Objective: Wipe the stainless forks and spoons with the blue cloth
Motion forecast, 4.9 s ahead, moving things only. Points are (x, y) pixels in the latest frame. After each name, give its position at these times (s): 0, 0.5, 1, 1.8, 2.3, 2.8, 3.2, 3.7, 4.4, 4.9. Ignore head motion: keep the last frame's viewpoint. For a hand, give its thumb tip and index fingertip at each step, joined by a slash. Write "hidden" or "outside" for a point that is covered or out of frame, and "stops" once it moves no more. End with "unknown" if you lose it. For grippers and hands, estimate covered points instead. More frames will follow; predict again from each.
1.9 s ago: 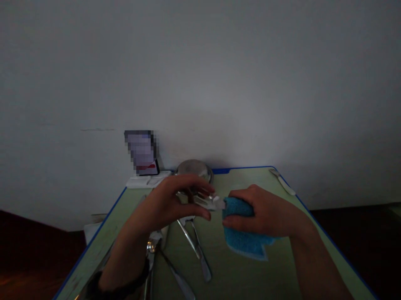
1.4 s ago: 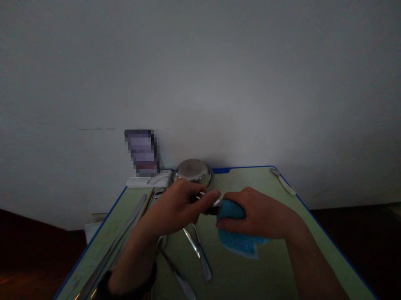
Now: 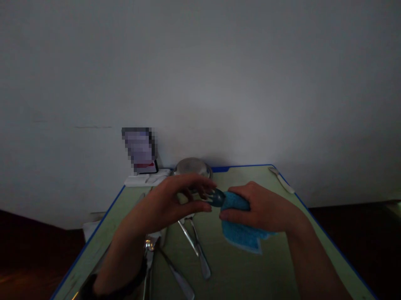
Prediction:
blue cloth: (241, 227) (238, 230) (226, 204) (236, 221) (229, 219) (229, 220) (233, 216) (234, 210) (228, 205) (259, 161)
steel fork with white handle: (218, 198) (218, 203) (211, 197) (215, 198) (209, 196) (212, 194) (215, 193) (214, 178) (213, 174) (201, 168)
left hand: (210, 210)/(214, 188) (216, 192)/(204, 206) (214, 186)/(209, 197) (209, 212)/(213, 191) (209, 208)/(209, 195) (221, 191)/(211, 209) (205, 178)/(199, 190) (205, 165)/(202, 172) (212, 165)/(214, 179) (201, 166)/(200, 188)
right hand: (221, 217)/(232, 214) (218, 223)/(221, 211) (217, 208)/(222, 199) (220, 212)/(228, 211) (210, 204)/(221, 209) (213, 203)/(215, 202) (219, 207)/(224, 205) (226, 200)/(231, 197) (221, 196)/(222, 193) (278, 144)/(259, 152)

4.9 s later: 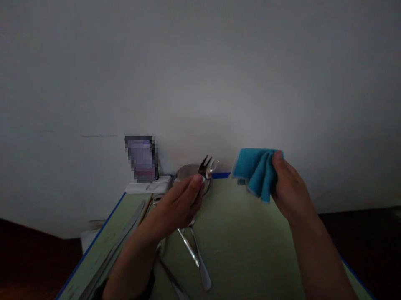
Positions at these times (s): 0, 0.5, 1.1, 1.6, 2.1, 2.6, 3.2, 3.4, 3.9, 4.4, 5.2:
blue cloth: (258, 170) (266, 163) (227, 179) (237, 184) (240, 184) (236, 183) (244, 173) (245, 180) (246, 214) (221, 187) (225, 190)
steel fork with white handle: (200, 178) (212, 200) (210, 197) (207, 195) (207, 196) (200, 194) (184, 179) (180, 175) (192, 176) (174, 171) (180, 174)
left hand: (201, 177)/(199, 198) (213, 203)/(215, 215) (211, 199)/(210, 216) (209, 198)/(207, 213) (206, 200)/(207, 212) (203, 198)/(202, 206) (196, 184)/(191, 193) (199, 186)/(194, 188) (205, 181)/(205, 184) (193, 179)/(182, 182) (201, 184)/(188, 184)
right hand: (275, 154)/(257, 161) (290, 148)/(269, 151) (230, 176)/(232, 163) (244, 182)/(241, 166) (251, 171)/(246, 157) (247, 172)/(241, 171) (253, 167)/(254, 169) (247, 172)/(249, 172) (247, 187)/(242, 179) (252, 179)/(248, 162) (256, 167)/(251, 161)

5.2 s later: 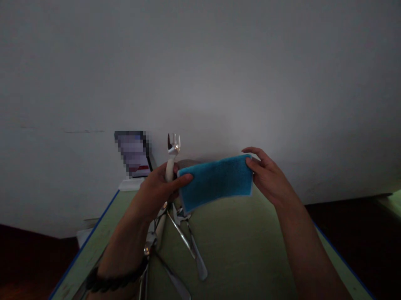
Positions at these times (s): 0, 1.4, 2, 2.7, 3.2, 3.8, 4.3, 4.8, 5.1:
blue cloth: (216, 182) (228, 200) (236, 202) (243, 223) (250, 214) stops
steel fork with white handle: (170, 167) (196, 197) (209, 191) (212, 197) (221, 186) stops
left hand: (192, 177)/(179, 177) (210, 198)/(204, 209) (203, 200)/(204, 192) (207, 207)/(203, 188) (186, 186)/(192, 170) (184, 185)/(187, 180) (183, 184)/(184, 177) (184, 182)/(186, 177) (184, 183)/(187, 179)
right hand: (247, 158)/(243, 152) (225, 188)/(218, 173) (228, 182)/(234, 190) (226, 203)/(226, 200) (234, 195)/(239, 197) stops

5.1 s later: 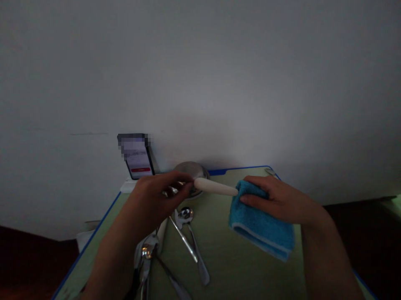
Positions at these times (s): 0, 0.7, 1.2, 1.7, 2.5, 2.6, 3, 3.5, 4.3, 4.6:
blue cloth: (261, 221) (252, 220) (251, 205) (248, 194) (240, 210) (240, 201) (236, 193) (236, 179) (237, 173) (230, 169)
steel fork with white handle: (227, 190) (220, 196) (204, 188) (206, 187) (214, 195) (212, 188) (206, 179) (219, 188) (221, 189) (226, 183)
left hand: (191, 187)/(193, 183) (217, 205)/(216, 194) (201, 198)/(199, 185) (205, 197)/(204, 184) (210, 205)/(211, 193) (210, 199)/(209, 186) (206, 190)/(202, 179) (217, 198)/(220, 205) (219, 199)/(218, 215) (231, 189)/(230, 203)
right hand: (242, 200)/(247, 201) (235, 202)/(237, 200) (243, 186)/(243, 190) (247, 181)/(234, 179) (224, 191)/(235, 199) (229, 179)/(239, 192) (232, 172)/(232, 180) (240, 160)/(239, 171) (247, 157)/(243, 172) (236, 162)/(233, 172)

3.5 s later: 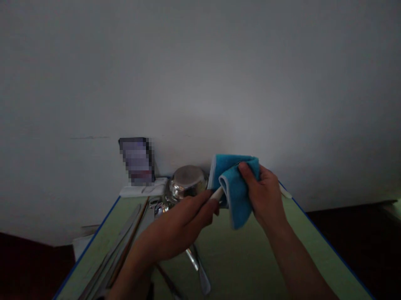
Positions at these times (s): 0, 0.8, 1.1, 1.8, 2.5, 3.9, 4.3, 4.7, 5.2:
blue cloth: (234, 185) (235, 179) (229, 174) (260, 164) (220, 191) (238, 247) (257, 248) (244, 256) (263, 245)
steel fork with white handle: (217, 194) (220, 195) (224, 188) (215, 184) (232, 161) hidden (224, 217) (224, 214) (225, 211)
left hand: (215, 204)/(219, 211) (218, 206)/(217, 222) (229, 195)/(228, 209) (209, 194)/(210, 211) (225, 210)/(230, 213) (218, 206)/(208, 225) (208, 207)/(205, 218) (219, 214)/(205, 232) (202, 200)/(201, 213)
right hand: (237, 166)/(237, 176) (244, 163)/(241, 177) (234, 168)/(231, 177) (280, 150)/(262, 149) (231, 169)/(222, 180) (219, 224)/(225, 230) (236, 229)/(234, 228) (220, 233)/(227, 235) (241, 229)/(240, 218)

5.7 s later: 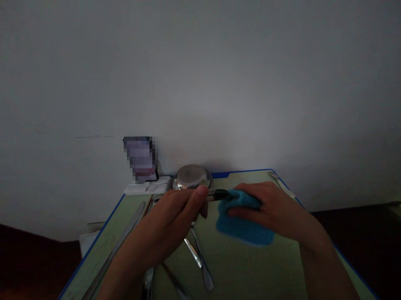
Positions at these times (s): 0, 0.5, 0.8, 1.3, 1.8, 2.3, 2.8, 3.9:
blue cloth: (244, 222) (240, 223) (241, 236) (246, 235) (245, 235) (244, 238) (263, 234) (235, 210)
steel fork with white handle: (222, 195) (217, 200) (218, 204) (217, 209) (221, 212) (215, 209) (218, 201) (223, 189)
left hand: (206, 192)/(207, 217) (205, 200)/(207, 202) (207, 208)/(211, 209) (200, 211)/(198, 221) (210, 214)/(211, 220) (206, 213)/(204, 222) (186, 205)/(185, 216) (221, 191)/(218, 201)
right hand: (228, 215)/(232, 209) (226, 221)/(226, 205) (223, 224)/(225, 216) (227, 218)/(231, 219) (228, 216)/(236, 222) (224, 219)/(226, 219) (242, 218)/(241, 210) (232, 199)/(232, 202)

